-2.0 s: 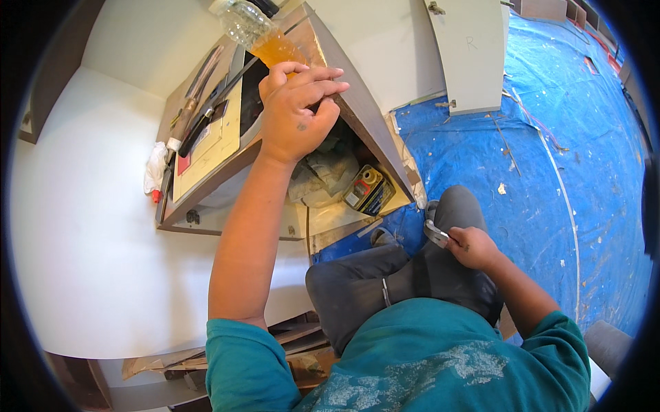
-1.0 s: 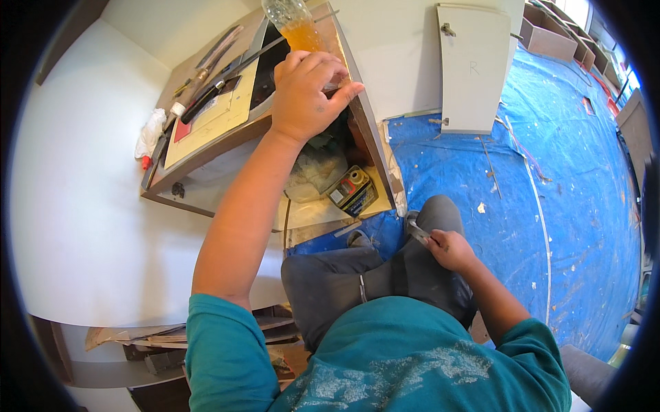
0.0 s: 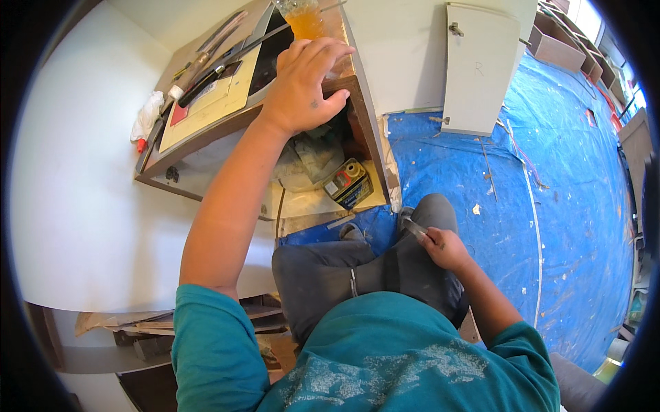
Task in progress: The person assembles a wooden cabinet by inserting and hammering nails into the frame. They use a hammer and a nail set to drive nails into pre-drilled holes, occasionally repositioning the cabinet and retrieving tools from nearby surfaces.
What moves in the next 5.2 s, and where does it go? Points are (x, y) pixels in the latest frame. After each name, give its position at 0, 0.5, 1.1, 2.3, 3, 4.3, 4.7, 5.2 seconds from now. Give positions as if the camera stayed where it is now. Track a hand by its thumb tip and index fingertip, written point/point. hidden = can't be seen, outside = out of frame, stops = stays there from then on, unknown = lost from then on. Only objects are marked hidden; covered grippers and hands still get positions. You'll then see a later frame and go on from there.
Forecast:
left hand: (340, 92)/(353, 52) (344, 101)/(346, 100) (333, 104)/(336, 98) (159, 170)/(161, 165) (168, 170)/(172, 167) (198, 203)/(200, 202) (160, 178)/(152, 177) (159, 175)/(157, 172)
right hand: (422, 236)/(429, 243) (421, 236)/(431, 242) (424, 234)/(434, 240) (478, 287)/(482, 294) (475, 277)/(479, 286) (431, 244)/(447, 218) (430, 242)/(443, 215) (430, 241)/(442, 214)

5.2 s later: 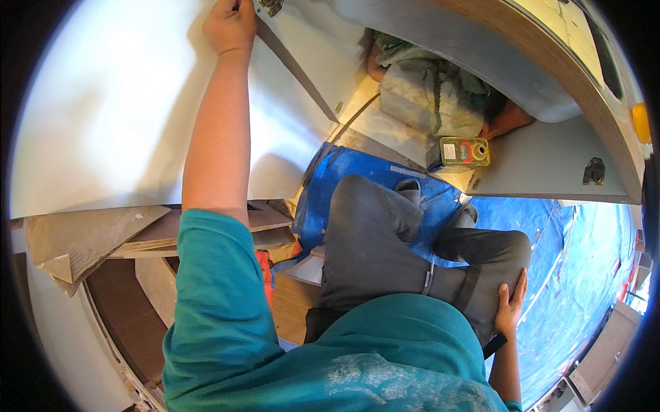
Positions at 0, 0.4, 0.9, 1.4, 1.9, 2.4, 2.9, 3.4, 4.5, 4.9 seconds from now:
scrap of clear tape: hidden hidden hidden hidden hidden hidden hidden hidden (364, 158) (443, 170)
left hand: outside (259, 2)/outside outside outside outside outside outside outside (358, 129)/(399, 147) (438, 174)/(431, 194)

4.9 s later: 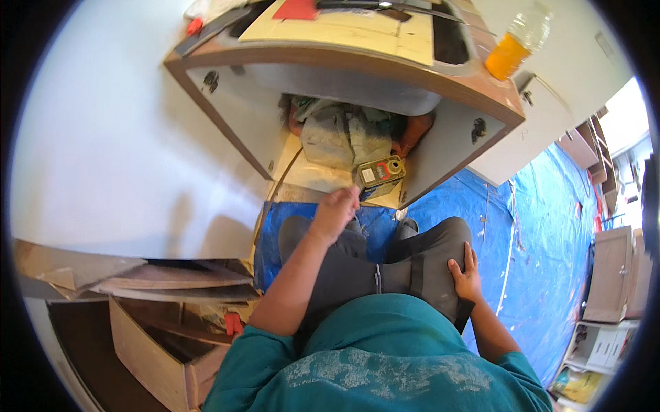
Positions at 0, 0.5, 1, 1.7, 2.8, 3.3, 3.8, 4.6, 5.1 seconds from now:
flat dark plane blade with white lettering: (394, 14) (394, 14) (394, 14) (394, 14) hidden hidden hidden (370, 11) (382, 20)
scrap of clear tape: (357, 183) (425, 234) hidden hidden hidden hidden hidden hidden hidden
left hand: (353, 187)/(353, 205) (420, 240)/(420, 240) (440, 250)/(443, 240) (364, 111)/(350, 131) (373, 20)/(396, 23) (383, 24)/(359, 19) (360, 1)/outside (389, 8)/(360, 5) (367, 30)/(342, 22)
right hand: (451, 262)/(469, 243) (451, 264)/(466, 245) (441, 242)/(439, 248) (449, 242)/(455, 228) unknown

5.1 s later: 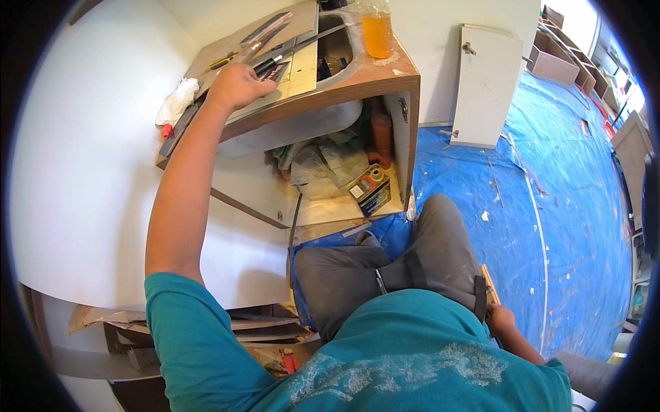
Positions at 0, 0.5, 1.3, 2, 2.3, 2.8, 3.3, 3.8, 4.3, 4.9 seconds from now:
flat dark plane blade with white lettering: (274, 73) (269, 83) (264, 118) (386, 223) (394, 227) (411, 219) (370, 186) (207, 160) (181, 179) (181, 173)
left hand: (268, 87)/(253, 90) (274, 101)/(257, 91) (265, 136)/(274, 133) (332, 276)/(324, 276) (322, 290)/(317, 295) (302, 275)/(305, 279) (183, 164)/(185, 155) (194, 177)/(198, 160) (187, 177)/(188, 160) (189, 168)/(193, 155)
right hand: (487, 319)/(488, 314) (497, 289)/(503, 288) (459, 228)/(460, 236) (381, 220)/(370, 214) (391, 210)/(375, 218) (409, 203)/(398, 214) (357, 186)/(367, 184) (224, 166)/(210, 148) (206, 175)/(192, 166) (209, 170)/(193, 161)

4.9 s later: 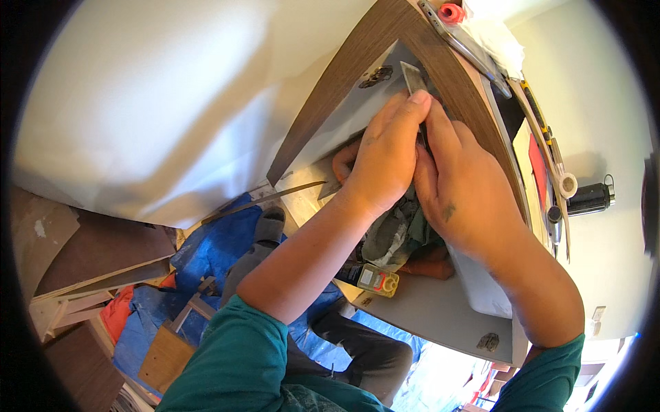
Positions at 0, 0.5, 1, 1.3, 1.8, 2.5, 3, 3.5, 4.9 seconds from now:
flat dark plane blade with white lettering: (417, 87) (420, 81) (416, 72) (419, 76) (420, 75) (418, 69) (416, 66) (413, 62) (406, 52)
left hand: (416, 96)/(437, 99) (432, 92)/(439, 110) (429, 82)/(429, 105) (431, 88)/(435, 102) (434, 87)/(437, 100) (433, 74)/(437, 94) (428, 63)/(436, 92) (434, 69)/(434, 86) (418, 48)/(433, 77)
right hand: (422, 156)/(430, 105) (432, 194)/(438, 133) (451, 172)/(446, 98) (453, 165)/(449, 110) (450, 162)/(454, 132) (448, 152)/(453, 137) (444, 147)/(450, 138) (442, 144)/(444, 136) (435, 131)/(436, 115)

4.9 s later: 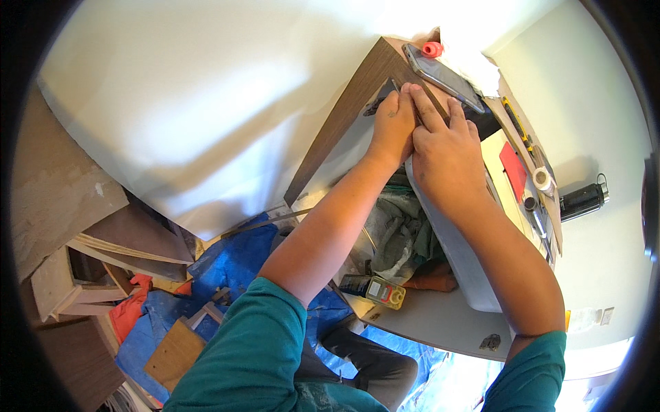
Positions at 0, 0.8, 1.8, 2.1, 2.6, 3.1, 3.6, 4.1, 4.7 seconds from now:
flat dark plane blade with white lettering: (397, 87) (393, 85) (389, 82) (390, 83) (389, 81) (405, 135) (396, 352) (387, 368) (385, 368)
left hand: (406, 83)/(421, 105) (408, 83)/(410, 106) (399, 80)/(402, 101) (402, 80)/(404, 101) (402, 76)/(405, 100) (378, 93)/(394, 104) (386, 82)/(390, 88) (342, 198)/(343, 201) (386, 114)/(392, 77)
right hand: (420, 146)/(422, 134) (420, 148)/(422, 130) (416, 143)/(416, 128) (415, 142)/(415, 124) (415, 138)/(416, 129) (420, 174)/(423, 174) (399, 366)/(401, 373) (387, 382)/(389, 389) (384, 380)/(384, 385)

